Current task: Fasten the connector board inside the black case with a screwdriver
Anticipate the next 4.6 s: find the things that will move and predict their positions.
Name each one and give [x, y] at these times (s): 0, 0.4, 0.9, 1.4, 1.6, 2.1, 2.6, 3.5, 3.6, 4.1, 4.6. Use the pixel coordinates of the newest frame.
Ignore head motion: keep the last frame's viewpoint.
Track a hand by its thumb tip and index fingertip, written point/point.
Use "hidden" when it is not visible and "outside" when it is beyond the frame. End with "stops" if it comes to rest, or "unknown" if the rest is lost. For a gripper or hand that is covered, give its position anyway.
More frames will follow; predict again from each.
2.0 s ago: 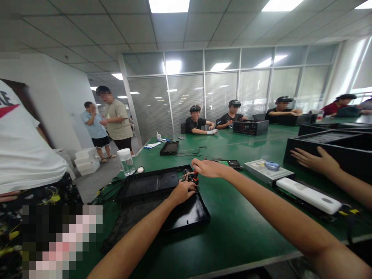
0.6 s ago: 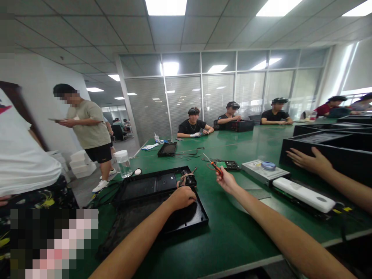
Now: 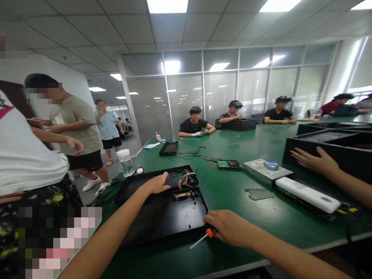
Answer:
orange-handled screwdriver: [206, 236] [210, 229] [203, 177] [216, 174] [203, 181] [201, 183] [209, 187] [205, 175] [206, 172] [209, 181] [207, 181]
black case panel with connector board: [161, 217] [166, 217] [166, 181] stops
black case panel with ribbon cables: [157, 184] [155, 184] [156, 213] [161, 218] [162, 216] [160, 222] stops
left hand: [170, 188]/[170, 181] [167, 191]/[169, 186] [167, 235]/[167, 233] [172, 203]/[173, 197] [171, 194]/[173, 189] [177, 198]/[175, 200] [187, 191]/[189, 191] [195, 193]/[197, 194] stops
right hand: [214, 233]/[210, 228] [218, 223]/[215, 223] [205, 190]/[200, 185] [213, 175]/[214, 179] [203, 185]/[207, 188] [200, 187]/[204, 194] [208, 192]/[222, 197] [210, 181]/[212, 179] [212, 182]/[212, 176] [214, 167]/[214, 172] [213, 168]/[212, 173]

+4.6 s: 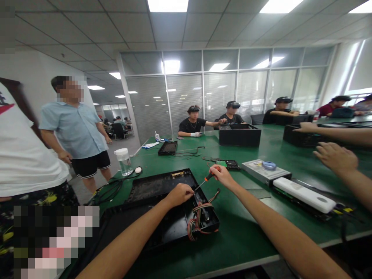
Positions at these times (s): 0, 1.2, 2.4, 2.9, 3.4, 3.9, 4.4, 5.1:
orange-handled screwdriver: [205, 181] [195, 180] [210, 178] [206, 184] [225, 251] [217, 204] [213, 180] [206, 182]
black case panel with connector board: [162, 186] [162, 186] [162, 186] [162, 186] [163, 185] [155, 196] [156, 214] [161, 215]
black case panel with ribbon cables: [157, 222] [158, 221] [157, 223] [157, 224] [163, 227] [157, 176] [151, 187] [151, 187]
left hand: [193, 195]/[195, 196] [193, 195]/[194, 196] [193, 194]/[196, 195] [173, 210]/[175, 204] [168, 197]/[168, 197] [166, 214]/[167, 211] [171, 231]/[167, 227] [180, 196]/[184, 190]
right hand: [211, 169]/[210, 173] [191, 173]/[196, 170] [218, 164]/[214, 172] [201, 191]/[206, 192] [234, 243]/[228, 244] [197, 193]/[193, 190] [218, 181]/[214, 180] [208, 185]/[207, 186]

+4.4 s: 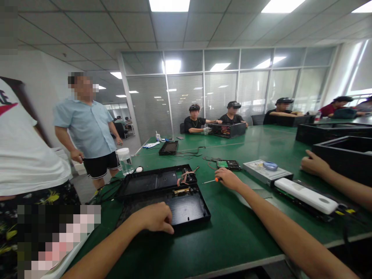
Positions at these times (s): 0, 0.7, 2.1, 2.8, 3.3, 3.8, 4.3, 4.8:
orange-handled screwdriver: [214, 180] [208, 182] [209, 180] [211, 177] [208, 182] [208, 182] [205, 182] [200, 181]
left hand: [174, 230]/[170, 225] [183, 195]/[186, 190] [200, 193]/[199, 194] [198, 196]/[200, 198] [198, 196]/[199, 193] stops
right hand: [220, 180]/[216, 179] [210, 185]/[209, 186] [211, 184]/[209, 184] [217, 167]/[217, 172] [212, 172]/[213, 177] [211, 173]/[213, 178] [207, 173]/[212, 178] [195, 172]/[202, 172]

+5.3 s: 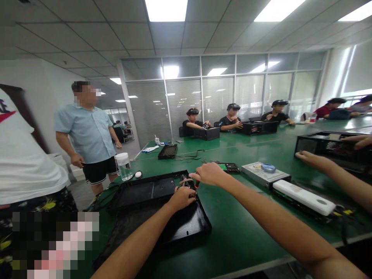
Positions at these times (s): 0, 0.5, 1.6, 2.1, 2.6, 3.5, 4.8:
orange-handled screwdriver: [197, 185] [197, 186] [204, 228] [218, 241] [210, 216] [200, 186] [205, 181]
black case panel with connector board: [161, 223] [162, 222] [157, 224] [165, 226] [167, 208] [170, 186] [170, 186]
black case panel with ribbon cables: [151, 191] [151, 191] [150, 191] [151, 189] [160, 218] [160, 221] [155, 226]
left hand: [195, 200]/[197, 197] [195, 199]/[196, 197] [179, 189]/[178, 182] [166, 196]/[166, 193] [170, 245]/[170, 240] [170, 200]/[174, 196] [190, 196]/[192, 197]
right hand: [191, 175]/[199, 176] [194, 175]/[203, 178] [205, 231]/[203, 225] [218, 234]/[219, 235] unknown

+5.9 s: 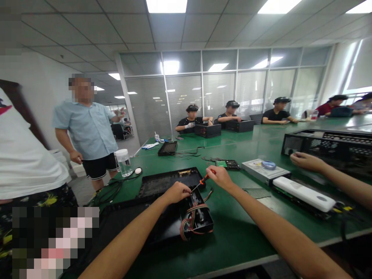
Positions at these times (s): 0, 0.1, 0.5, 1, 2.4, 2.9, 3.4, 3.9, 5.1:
orange-handled screwdriver: [201, 182] [201, 182] [200, 184] [191, 184] [227, 156] [201, 227] [215, 239] hidden [199, 190]
black case panel with connector board: [170, 183] [170, 183] [170, 183] [170, 183] [170, 183] [173, 182] [171, 181] [161, 194] [166, 220]
black case panel with ribbon cables: [155, 221] [155, 221] [155, 221] [154, 222] [157, 222] [155, 223] [164, 224] [159, 172] [151, 189]
left hand: [190, 195]/[192, 195] [190, 195]/[192, 196] [190, 196]/[192, 196] [190, 196]/[191, 197] [185, 195]/[185, 196] [166, 189]/[171, 183] [169, 192]/[172, 188] [153, 221]/[160, 213] [164, 202]/[165, 194]
right hand: [207, 171]/[207, 175] [208, 171]/[207, 174] [203, 174]/[205, 176] [185, 171]/[192, 170] [222, 161]/[223, 162] [209, 227]/[207, 223] [222, 239]/[220, 239] [197, 191]/[191, 186] [202, 197]/[209, 204]

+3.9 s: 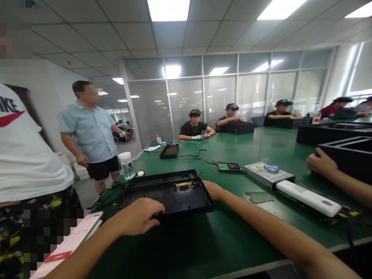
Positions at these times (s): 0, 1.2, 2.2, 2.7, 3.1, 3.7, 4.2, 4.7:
orange-handled screwdriver: hidden [202, 193] [207, 185] [207, 185] [206, 183] [206, 186] [207, 194] [206, 195]
black case panel with connector board: [165, 196] [169, 223] stops
black case panel with ribbon cables: [163, 175] [155, 192] stops
left hand: [158, 223]/[164, 215] [167, 204]/[168, 197] [195, 204]/[192, 206] [194, 202]/[194, 202] [195, 204]/[192, 205] [191, 204]/[193, 203] [192, 204]/[193, 203] [195, 204]/[193, 205]
right hand: [200, 194]/[193, 189] [205, 200]/[212, 207] [208, 192]/[213, 199] [208, 193]/[213, 199] [210, 189]/[209, 187] [215, 187]/[212, 186] [213, 193]/[213, 192] [211, 194]/[212, 193]

